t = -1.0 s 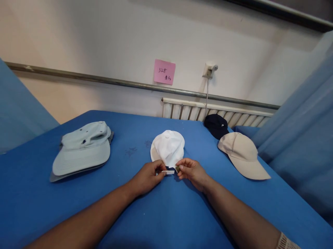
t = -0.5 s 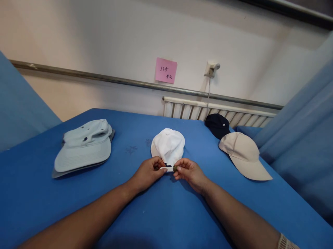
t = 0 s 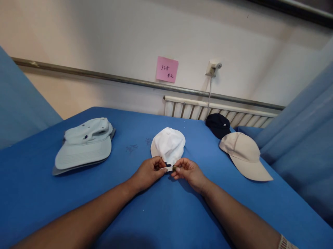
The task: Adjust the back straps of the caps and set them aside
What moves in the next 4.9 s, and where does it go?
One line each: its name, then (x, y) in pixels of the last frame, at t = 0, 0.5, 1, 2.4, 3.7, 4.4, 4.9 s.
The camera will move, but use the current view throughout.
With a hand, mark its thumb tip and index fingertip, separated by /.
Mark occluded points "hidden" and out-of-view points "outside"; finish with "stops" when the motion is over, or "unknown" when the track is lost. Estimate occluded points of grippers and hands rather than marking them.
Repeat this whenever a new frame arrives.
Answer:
left hand: (169, 170)/(165, 170) (170, 171)/(166, 171) (170, 171)/(166, 173) (169, 171)/(169, 174) (168, 174)/(168, 173) (172, 176)/(175, 169) (169, 170)/(172, 167)
right hand: (175, 169)/(176, 167) (175, 169)/(176, 167) (174, 171)/(175, 168) (175, 167)/(177, 165) (176, 167)/(176, 167) (176, 167)/(177, 165) (179, 163)/(180, 162)

